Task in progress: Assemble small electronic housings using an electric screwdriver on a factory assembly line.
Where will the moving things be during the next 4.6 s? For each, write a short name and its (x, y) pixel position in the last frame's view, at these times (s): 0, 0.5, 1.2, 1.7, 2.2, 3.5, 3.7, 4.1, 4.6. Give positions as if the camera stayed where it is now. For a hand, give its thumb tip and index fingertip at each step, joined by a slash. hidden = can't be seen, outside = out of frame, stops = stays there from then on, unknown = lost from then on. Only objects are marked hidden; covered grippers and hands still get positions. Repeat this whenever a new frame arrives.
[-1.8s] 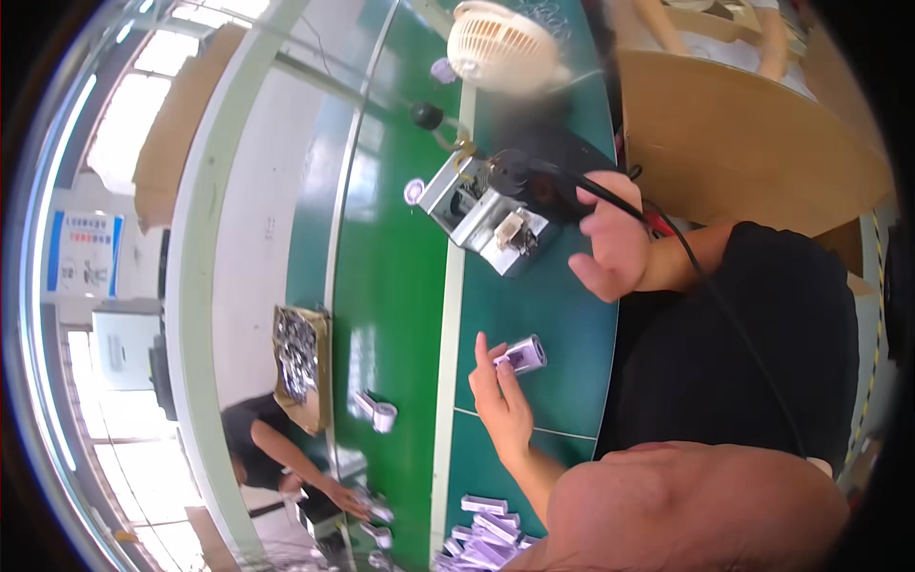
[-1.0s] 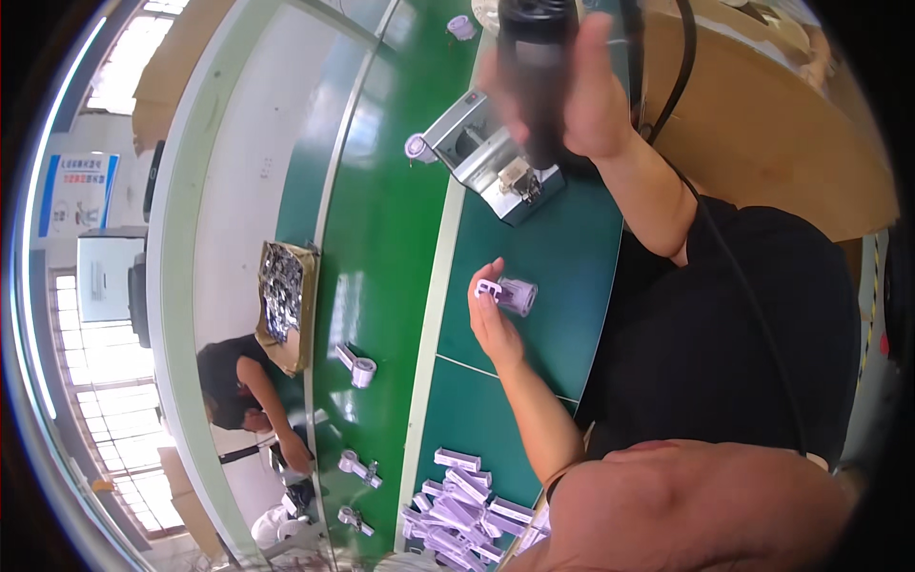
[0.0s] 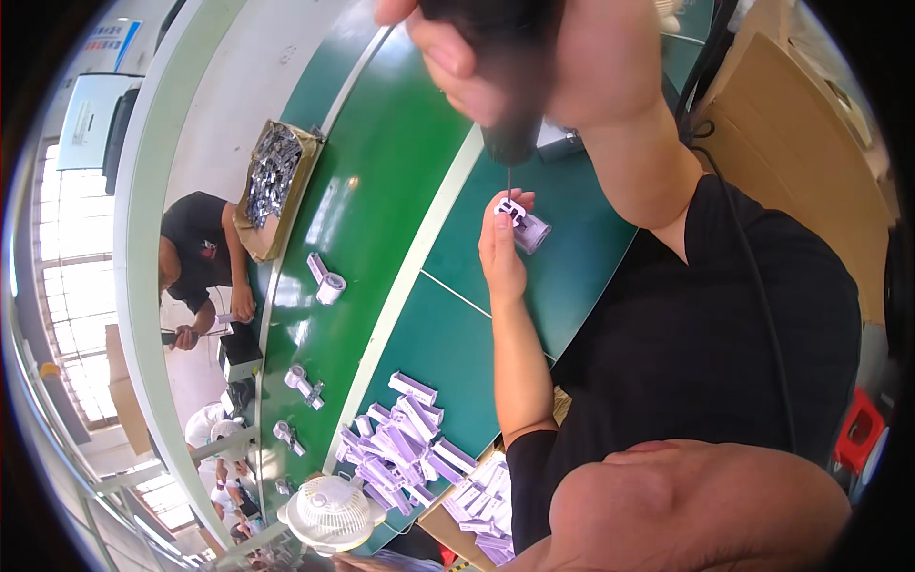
black electric screwdriver: (503, 64) (399, 129) (414, 149) (412, 178) (403, 187) (635, 69) (625, 82) (645, 65) (645, 65)
purple housing with handle attached: (522, 225) (523, 223) (532, 216) (548, 223) (547, 224) (493, 208) (418, 197) (355, 210) (338, 232)
purple round housing with wires: (467, 82) (467, 82) (467, 82) (467, 82) (467, 82) (467, 82) (467, 82) (467, 82) (408, 159)
left hand: (502, 213)/(514, 189) (500, 213)/(516, 190) (501, 213)/(508, 193) (484, 222)/(494, 204) (480, 222)/(490, 203) (438, 206)/(439, 202) (376, 190)/(387, 190) (330, 210)/(316, 217) (449, 261)/(433, 255)

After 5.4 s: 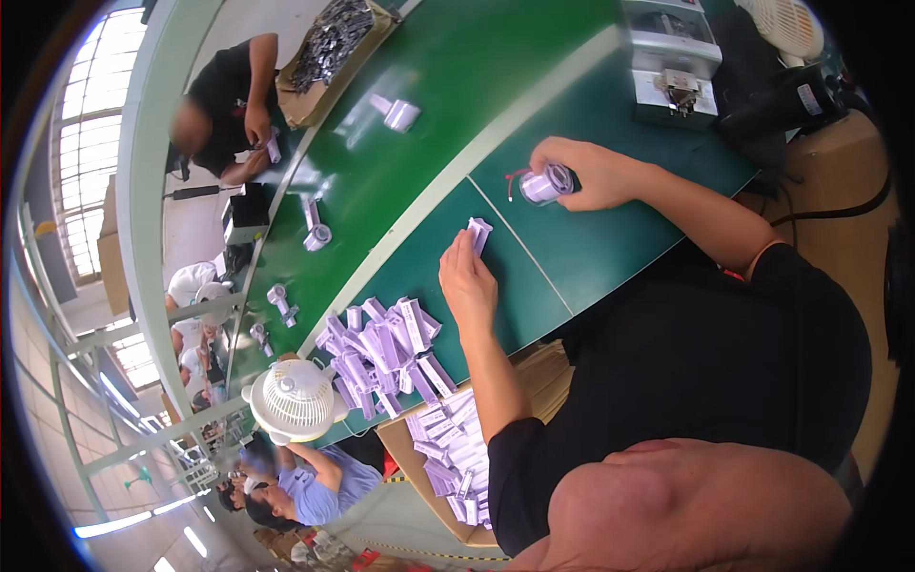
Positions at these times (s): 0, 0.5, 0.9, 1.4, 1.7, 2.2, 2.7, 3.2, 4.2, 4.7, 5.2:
black electric screwdriver: (779, 104) (779, 104) (779, 104) (779, 104) (779, 104) (779, 104) (779, 104) (779, 104) (786, 79) (788, 56) (753, 40)
purple round housing with wires: (545, 183) (562, 197) (559, 202) (558, 199) (566, 198) (569, 203) (577, 201) (576, 202) (580, 185) stops
purple plastic handle shell: (476, 237) (493, 245) (522, 248) (535, 237) (542, 224) (557, 197) (577, 186) (575, 186) (571, 161) stops
left hand: (475, 252)/(469, 232) (491, 262)/(475, 246) (512, 264)/(505, 248) (521, 255)/(518, 238) (539, 244)/(523, 215) (545, 213)/(539, 180) (568, 204)/(580, 165) (566, 200)/(573, 165) (556, 162)/(568, 136) (561, 155)/(578, 132) (561, 156)/(578, 133)
right hand: (568, 196)/(545, 171) (570, 196)/(565, 183) (568, 200)/(564, 192) (569, 198)/(566, 192) (575, 198)/(573, 192) (589, 214)/(560, 180) (596, 211)/(569, 172) (597, 210)/(570, 172) (840, 117)/(765, 28) unknown

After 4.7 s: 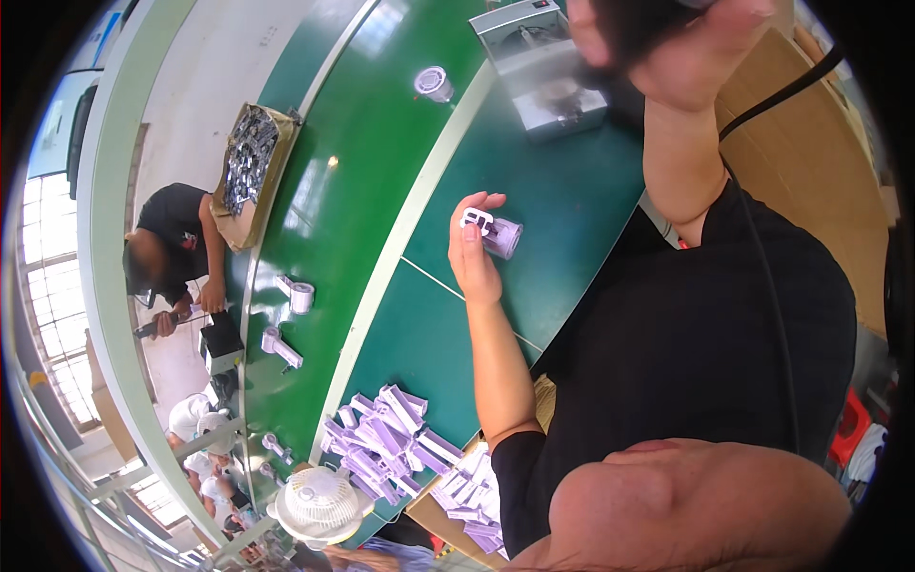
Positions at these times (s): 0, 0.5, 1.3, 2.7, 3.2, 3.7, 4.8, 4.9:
black electric screwdriver: (640, 29) (587, 42) (319, 173) (371, 177) (591, 50) (659, 63) stops
purple round housing with wires: (505, 239) (498, 249) (496, 263) (538, 252) (446, 247) (339, 233) (314, 267) (314, 267)
purple plastic handle shell: (482, 225) (476, 231) (473, 245) (504, 239) (401, 243) (303, 233) (296, 259) (296, 259)
purple round housing with wires: (433, 84) (433, 84) (433, 84) (433, 84) (433, 84) (433, 84) (402, 221) (432, 248)
left hand: (468, 224)/(480, 192) (469, 225)/(480, 193) (465, 228)/(480, 196) (455, 239)/(469, 211) (365, 242)/(369, 234) (288, 234)/(281, 238) (417, 418)/(403, 428) (420, 417)/(403, 427)
right hand: (767, 16)/outside outside/(506, 4) (237, 93)/(311, 217) (299, 126)/(318, 225) (629, 50)/(565, 64) (647, 167)/(670, 158) (419, 225)/(393, 204) (455, 245)/(424, 228)

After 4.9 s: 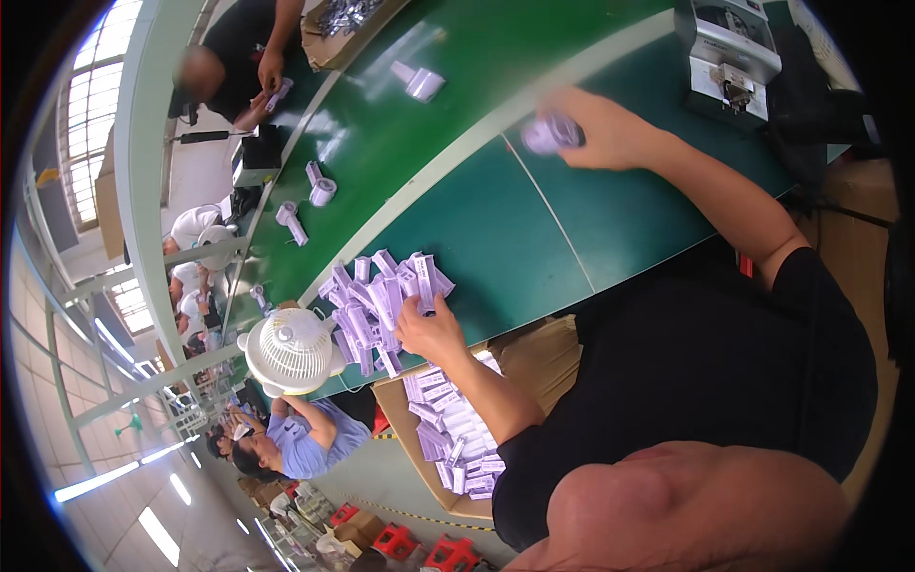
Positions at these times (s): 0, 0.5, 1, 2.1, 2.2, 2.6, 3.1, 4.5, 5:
black electric screwdriver: (826, 124) (826, 124) (826, 124) (826, 124) (826, 124) (826, 124) (826, 124) (833, 83) (781, 52)
purple round housing with wires: (550, 133) (606, 185) (597, 179) (591, 181) (592, 182) (609, 174) stops
purple plastic handle shell: (425, 282) (481, 238) (510, 204) (540, 197) (546, 197) (576, 196) (578, 170) (595, 145) (597, 142)
left hand: (437, 296)/(416, 298) (481, 261)/(467, 251) (519, 218)/(504, 198) (553, 203)/(514, 190) (560, 203)/(520, 189) (593, 197)/(562, 179) (592, 176)/(570, 160) (577, 134)/(600, 131) (582, 130)/(607, 129)
right hand: (570, 144)/(549, 112) (626, 199)/(609, 170) (602, 195)/(597, 182) (598, 186)/(597, 178) (599, 186)/(598, 179) (618, 195)/(601, 153) (615, 187)/(598, 144) unknown

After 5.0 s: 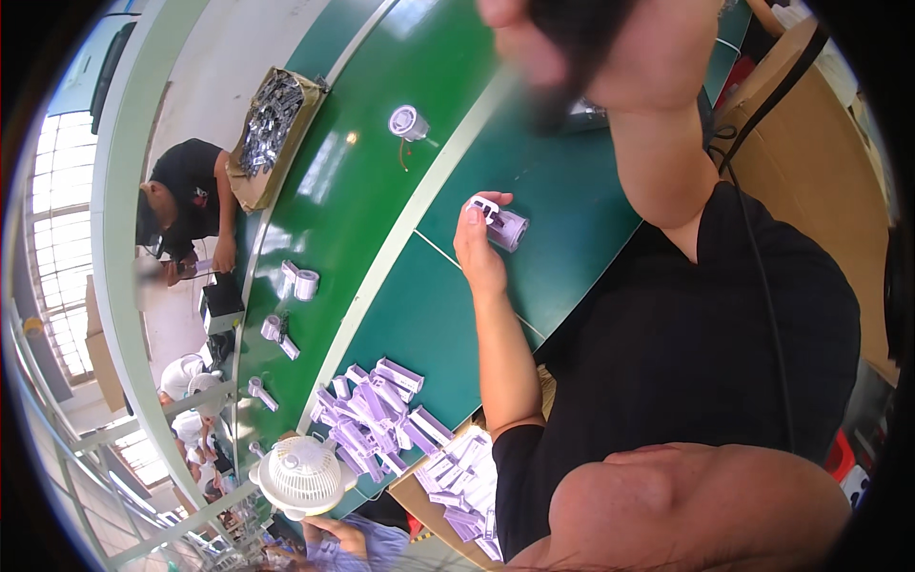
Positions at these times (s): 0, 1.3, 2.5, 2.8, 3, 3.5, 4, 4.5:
black electric screwdriver: (572, 50) (365, 161) outside (640, 34) (621, 60) (658, 56) (692, 54) (692, 54)
purple round housing with wires: (508, 230) (504, 238) (553, 242) (569, 220) (468, 156) (381, 112) (345, 154) (345, 154)
purple plastic handle shell: (486, 213) (484, 224) (506, 222) (520, 194) (419, 133) (343, 107) (322, 153) (322, 153)
purple round housing with wires: (409, 123) (409, 123) (409, 123) (409, 123) (409, 123) (409, 123) (409, 123) (344, 211)
left hand: (470, 207)/(496, 193) (469, 218)/(492, 201) (440, 216)/(466, 199) (444, 188)/(459, 192) (378, 129)/(389, 134) (334, 121)/(310, 123) (408, 279)/(402, 274) (417, 386)/(405, 390)

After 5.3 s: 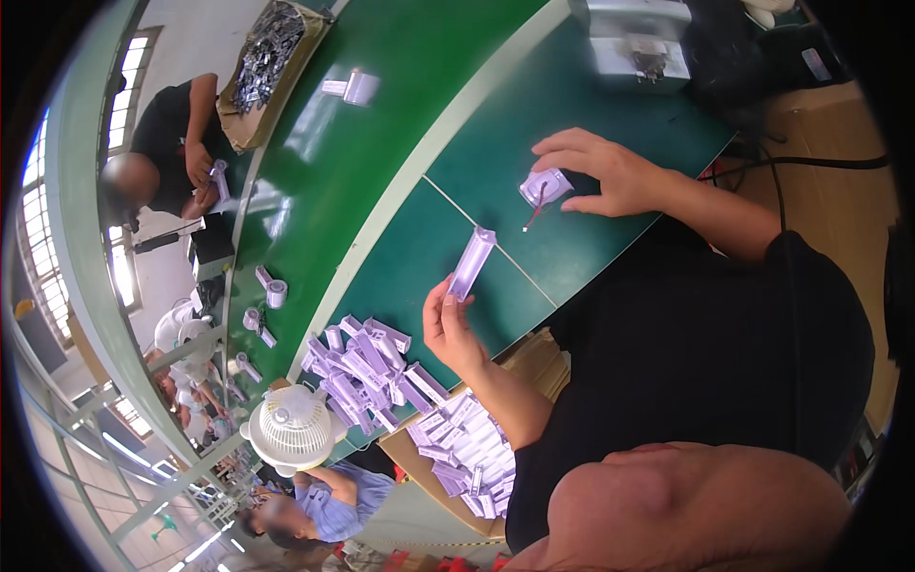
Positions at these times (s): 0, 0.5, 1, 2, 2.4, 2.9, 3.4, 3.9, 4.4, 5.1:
black electric screwdriver: (783, 64) (783, 64) (783, 64) (783, 64) (783, 64) (756, 61) (755, 41) (757, 44) (593, 0) (479, 52)
purple round housing with wires: (545, 186) (540, 185) (541, 185) (549, 175) (554, 166) (552, 169) (553, 170) (552, 173) stops
purple plastic handle shell: (470, 265) (497, 257) (507, 237) (527, 164) (544, 142) (538, 148) (543, 145) (543, 150) (543, 150) (539, 161)
left hand: (442, 298)/(440, 282) (469, 289)/(467, 273) (477, 269)/(470, 253) (520, 163)/(499, 152) (516, 137)/(504, 121) (516, 146)/(521, 114) (523, 140)/(532, 110) (524, 139)/(535, 110) (524, 137)/(538, 110) (516, 149)/(533, 128)
right hand: (571, 199)/(544, 167) (543, 201)/(537, 193) (546, 200)/(540, 193) (586, 178)/(569, 149) (788, 130)/(824, 115) (842, 96)/(799, 31) unknown

